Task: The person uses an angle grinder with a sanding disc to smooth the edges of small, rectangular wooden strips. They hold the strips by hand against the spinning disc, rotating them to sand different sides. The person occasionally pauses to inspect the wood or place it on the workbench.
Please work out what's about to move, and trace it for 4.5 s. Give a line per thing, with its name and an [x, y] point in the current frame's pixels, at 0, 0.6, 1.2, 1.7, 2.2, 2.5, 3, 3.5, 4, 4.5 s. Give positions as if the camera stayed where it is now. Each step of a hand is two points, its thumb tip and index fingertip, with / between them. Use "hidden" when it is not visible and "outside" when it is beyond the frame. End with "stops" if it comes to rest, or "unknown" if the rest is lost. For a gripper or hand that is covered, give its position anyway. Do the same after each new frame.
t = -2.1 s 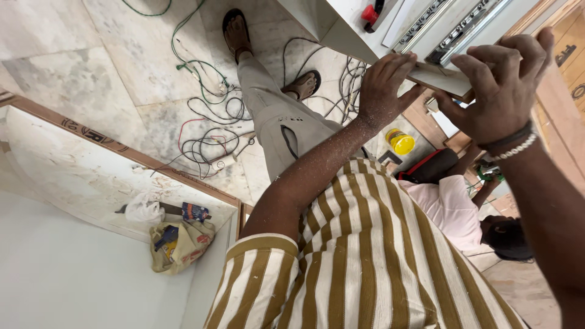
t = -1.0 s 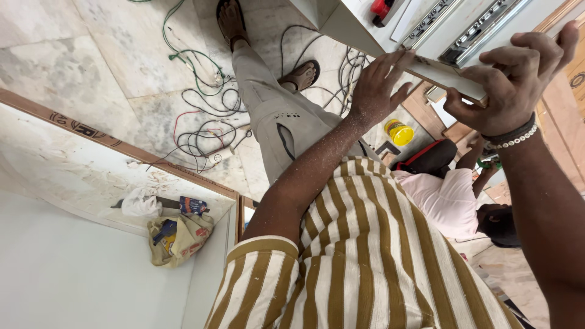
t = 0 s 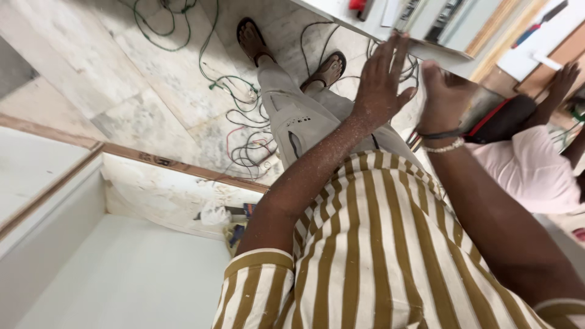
left hand: [415, 90]/[401, 38] [399, 62]/[399, 32] [454, 25]/outside [448, 61]/[471, 20] [446, 59]/[465, 24] [446, 59]/[470, 23] [426, 61]/[417, 33] [433, 50]/[421, 30] [438, 53]/[405, 35] [431, 52]/[408, 33]
right hand: [424, 64]/[479, 46] [422, 40]/[469, 32] [432, 35]/[475, 24] [421, 55]/[459, 49] [397, 60]/[393, 46] [394, 48]/[387, 36] [380, 40]/[368, 28] [393, 39]/[388, 35] [396, 41]/[390, 26] [433, 73]/[429, 69]

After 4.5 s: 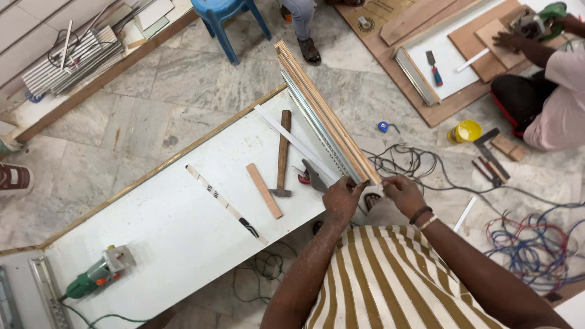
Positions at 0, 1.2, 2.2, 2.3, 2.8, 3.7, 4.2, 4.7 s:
thin pale wooden strip with black lettering: hidden hidden [374, 178] [374, 179] [370, 179] [354, 204] [327, 276] outside
left hand: [367, 184]/[353, 187] [363, 185]/[346, 184] [391, 181]/[355, 182] [384, 184]/[354, 182] [363, 179]/[359, 179] [364, 208]/[359, 209] [357, 289]/[352, 283] outside
right hand: [384, 182]/[381, 182] [375, 189]/[362, 183] [381, 183]/[362, 179] [384, 180]/[362, 178] [382, 187]/[360, 177] [400, 178]/[396, 167] [336, 286]/[312, 266] outside

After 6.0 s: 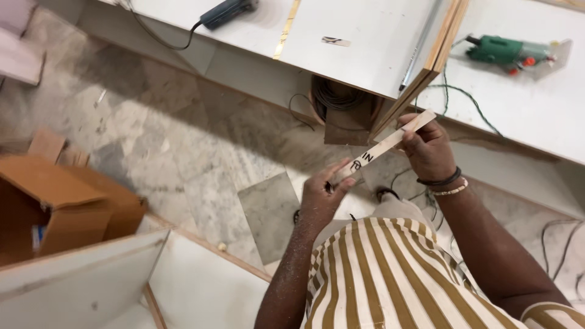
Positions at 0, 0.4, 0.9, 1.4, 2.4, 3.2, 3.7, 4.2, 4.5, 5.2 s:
thin pale wooden strip with black lettering: [381, 148] [337, 158] [271, 115] [257, 43] hidden outside outside outside [262, 8] [276, 35]
blue angle grinder with sanding disc: [230, 9] [230, 9] [230, 9] [230, 9] outside outside [260, 10] outside outside [286, 11]
left hand: [353, 180]/[345, 165] [295, 168]/[293, 162] [262, 129]/[262, 131] [244, 56]/[249, 65] [233, 23]/[223, 11] [243, 12]/[240, 7] outside outside/[243, 5] [237, 15]/[252, 18] [268, 48]/[268, 46]
right hand: [407, 136]/[402, 126] [375, 155]/[375, 144] [277, 110]/[279, 113] [263, 31]/[266, 36] [285, 49]/[283, 50] [272, 14]/[273, 20] [284, 34]/[281, 35] [285, 20]/[289, 18] [290, 16]/[303, 11] [294, 44]/[293, 49]

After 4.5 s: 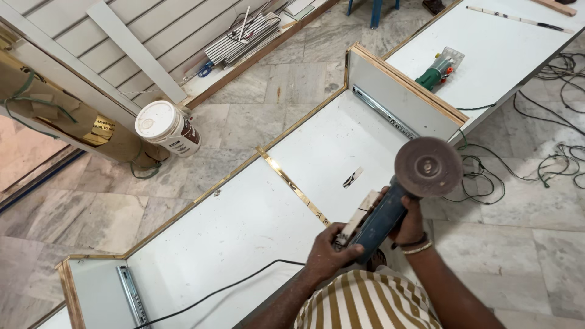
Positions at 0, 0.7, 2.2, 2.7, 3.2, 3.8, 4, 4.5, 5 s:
thin pale wooden strip with black lettering: [357, 218] [336, 222] [324, 221] [319, 229] [342, 222] [352, 197] [355, 198] [362, 196] [323, 226]
blue angle grinder with sanding disc: [396, 201] [354, 204] [336, 202] stops
left hand: [360, 245]/[348, 234] [349, 235]/[338, 235] [328, 244]/[313, 230] [319, 239]/[312, 234] [335, 234]/[341, 241] [301, 208]/[309, 208] [304, 204]/[318, 208] [309, 208]/[320, 213] [287, 207]/[295, 210]
right hand: [405, 198]/[387, 186] [340, 211]/[339, 215] [478, 284]/[414, 297] [347, 222]/[338, 212] [341, 216]/[340, 215] [378, 191]/[372, 187] [382, 192]/[377, 187] [391, 188]/[387, 182] [347, 237]/[349, 236]

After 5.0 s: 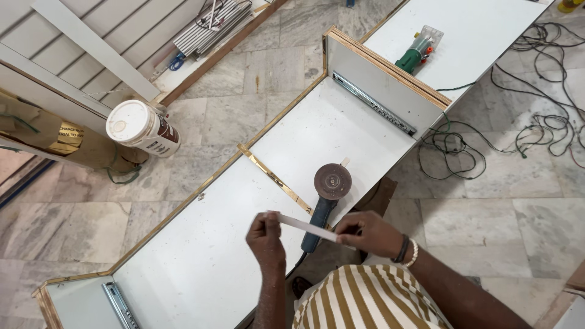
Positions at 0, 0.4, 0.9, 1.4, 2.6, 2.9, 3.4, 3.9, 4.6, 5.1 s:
thin pale wooden strip with black lettering: [313, 229] [336, 232] [357, 246] [337, 243] [343, 208] [333, 218] [346, 213] [353, 206] [348, 194] [358, 191]
left hand: [274, 213]/[282, 216] [327, 229]/[328, 230] [330, 230]/[330, 240] [305, 223]/[309, 232] [335, 244]/[331, 244] [332, 231]/[331, 232] [335, 241]/[332, 241] [329, 247]/[327, 246] [332, 236]/[330, 238] [329, 232]/[328, 239]
right hand: [338, 239]/[339, 237] [336, 230]/[336, 227] [333, 230]/[325, 218] [326, 239]/[317, 224] [352, 197]/[352, 184] [340, 216]/[343, 217] [358, 194]/[358, 198] [373, 178]/[371, 180] [347, 205]/[347, 206] [350, 208]/[350, 204]

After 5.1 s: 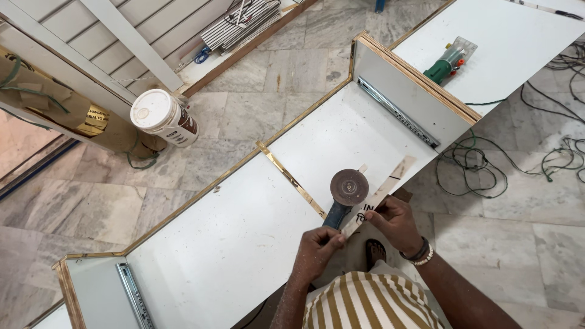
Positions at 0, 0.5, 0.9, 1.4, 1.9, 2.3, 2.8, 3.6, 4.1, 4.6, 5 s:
thin pale wooden strip with black lettering: [377, 198] [374, 200] [378, 203] [364, 207] [345, 217] [352, 233] [352, 250] [303, 263] [344, 247] [369, 225] [361, 220]
left hand: [343, 237]/[341, 244] [348, 243]/[339, 249] [344, 239]/[341, 247] [358, 256]/[348, 263] [353, 256]/[343, 265] [361, 271]/[347, 277] [355, 265]/[344, 270] [297, 244]/[302, 245] [342, 237]/[344, 237] [358, 234]/[360, 243] [338, 237]/[340, 244]
right hand: [367, 215]/[367, 211] [365, 218]/[368, 221] [366, 219]/[369, 223] [361, 226]/[371, 231] [348, 240]/[364, 244] [350, 232]/[362, 238] [359, 219]/[363, 225] [360, 237]/[361, 244] [350, 224]/[340, 218] [384, 205]/[379, 209] [363, 214]/[356, 218]

